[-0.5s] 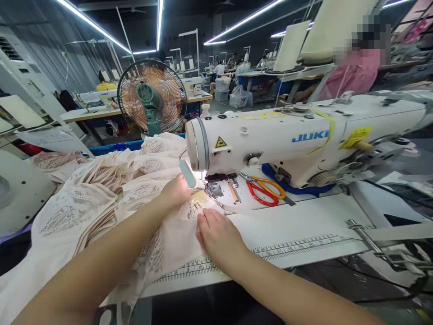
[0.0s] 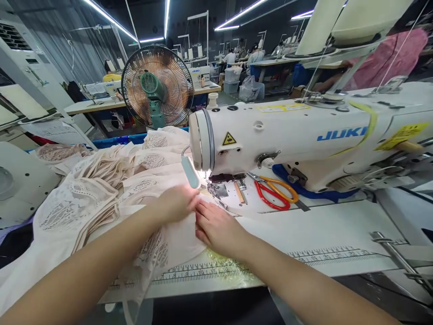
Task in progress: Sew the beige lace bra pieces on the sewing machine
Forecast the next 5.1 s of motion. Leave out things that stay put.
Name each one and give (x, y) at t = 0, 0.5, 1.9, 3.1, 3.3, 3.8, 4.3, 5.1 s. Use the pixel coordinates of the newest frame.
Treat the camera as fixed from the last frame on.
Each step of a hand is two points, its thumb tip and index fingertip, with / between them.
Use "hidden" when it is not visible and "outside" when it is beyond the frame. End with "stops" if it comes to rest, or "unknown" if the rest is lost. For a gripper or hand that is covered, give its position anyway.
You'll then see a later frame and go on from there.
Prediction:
beige lace bra piece: (166, 241) (164, 243) (170, 234) (150, 207) (151, 206) (153, 202) (154, 192) (155, 184)
beige lace bra piece: (64, 213) (64, 213) (64, 213) (64, 213) (64, 213) (64, 213) (64, 213) (75, 218)
left hand: (198, 196)/(195, 198) (204, 209)/(205, 197) (202, 201)/(200, 195) (202, 196)/(206, 195) (202, 193)/(206, 192) (166, 239)/(166, 218) (138, 228)/(143, 219) (48, 220)/(43, 225)
right hand: (196, 230)/(191, 214) (220, 240)/(212, 222) (217, 233)/(210, 214) (216, 234)/(210, 214) (216, 234)/(209, 214) (216, 235)/(209, 217) (216, 239)/(211, 223) (219, 242)/(216, 225)

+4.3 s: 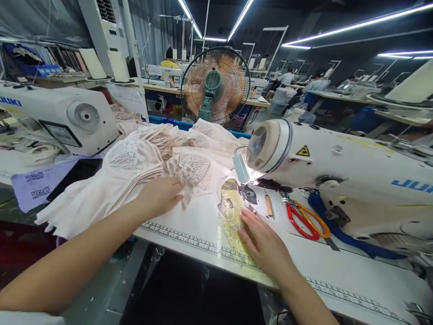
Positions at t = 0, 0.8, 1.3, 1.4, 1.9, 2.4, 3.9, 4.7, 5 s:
beige lace bra piece: (192, 172) (192, 159) stops
beige lace bra piece: (127, 162) (129, 165) (189, 216) (215, 257) (204, 208) (193, 196) (181, 182) stops
left hand: (180, 192)/(183, 188) (114, 159)/(107, 161) unknown
right hand: (241, 231)/(237, 217) (241, 234)/(240, 220) (236, 281)/(222, 245) (245, 305)/(224, 259) (260, 251)/(254, 254) (244, 209)/(238, 213) (235, 238)/(232, 218) (242, 237)/(237, 219) (246, 237)/(241, 220)

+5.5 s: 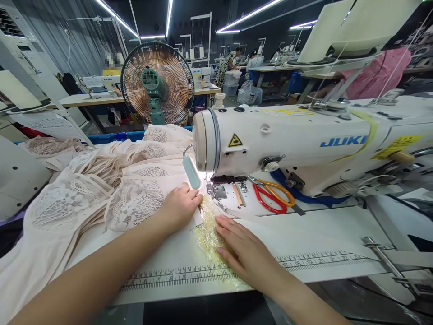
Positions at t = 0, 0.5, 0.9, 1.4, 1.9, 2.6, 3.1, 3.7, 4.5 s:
beige lace bra piece: (140, 205) (130, 209) (139, 210) (145, 222) (145, 265) (160, 246) (155, 256) (160, 250) (159, 246)
left hand: (195, 202)/(200, 197) (173, 211)/(183, 196) (108, 250)/(123, 223) (122, 240)/(126, 240) (113, 235)/(119, 225) (197, 186)/(194, 185) (198, 206)/(202, 203) (202, 211)/(207, 201) (203, 211)/(207, 200)
right hand: (220, 247)/(211, 229) (180, 251)/(177, 230) (206, 223)/(205, 222) (221, 220)/(218, 224) (245, 232)/(238, 232) (187, 254)/(189, 229) (188, 248)/(183, 230) (216, 244)/(208, 221) (217, 243)/(209, 222)

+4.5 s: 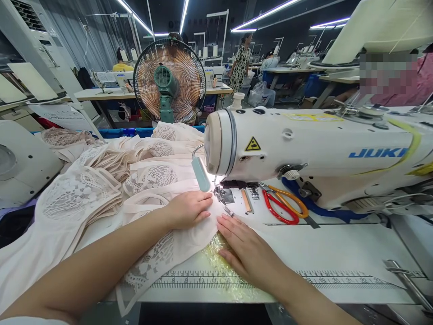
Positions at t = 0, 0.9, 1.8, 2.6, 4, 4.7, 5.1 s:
beige lace bra piece: (162, 246) (165, 234) (153, 208) (150, 204) (152, 180) stops
beige lace bra piece: (72, 197) (72, 197) (72, 197) (72, 197) (84, 195) (144, 235) (219, 285)
left hand: (209, 213)/(213, 202) (208, 208)/(211, 208) (205, 208)/(212, 212) (192, 201)/(190, 208) (66, 193)/(53, 191) unknown
right hand: (222, 248)/(215, 225) (222, 244)/(215, 222) (222, 244)/(214, 222) (222, 245)/(216, 224) (222, 249)/(215, 231) (219, 254)/(213, 235) outside/(222, 311)

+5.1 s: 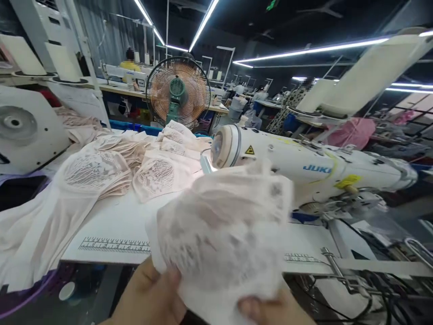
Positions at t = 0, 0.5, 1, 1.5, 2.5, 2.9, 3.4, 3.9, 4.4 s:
beige lace bra piece: (220, 239) (171, 204) (159, 211) (157, 204) (166, 191) (170, 186) (168, 183) (167, 176) (163, 195)
left hand: (174, 259)/(185, 234) (147, 212)/(150, 208) (211, 221)/(215, 208) (215, 213)/(209, 198) (208, 207)/(211, 207) (202, 204)/(207, 205) (202, 195)/(204, 199) (200, 187)/(203, 190) (177, 190)/(188, 187)
right hand: (228, 284)/(217, 263) (212, 204)/(206, 204) (210, 215)/(205, 215) (221, 237)/(215, 224) (211, 228)/(206, 215) (215, 229)/(209, 219) (215, 228)/(209, 220) (216, 227)/(210, 220) (172, 258)/(171, 249)

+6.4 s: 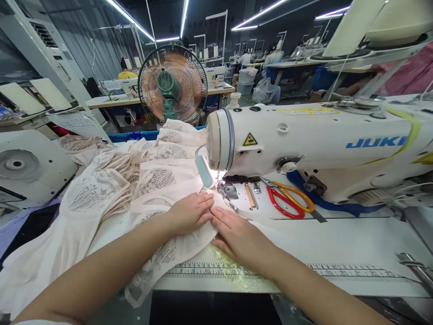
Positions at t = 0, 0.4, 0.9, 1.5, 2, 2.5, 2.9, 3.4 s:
beige lace bra piece: (167, 246) (169, 241) (170, 240) (171, 239) (171, 237) (161, 220) (160, 215) (159, 212)
left hand: (211, 217)/(214, 202) (217, 215)/(217, 201) (220, 213)/(219, 197) (219, 213)/(217, 199) (218, 213)/(216, 199) (218, 217)/(223, 211) (215, 208)/(221, 210) (214, 202)/(220, 206)
right hand: (214, 239)/(207, 218) (223, 242)/(214, 220) (224, 238)/(218, 219) (227, 236)/(217, 219) (229, 233)/(219, 218) (229, 226)/(221, 217) (232, 226)/(223, 218) (238, 219)/(231, 215)

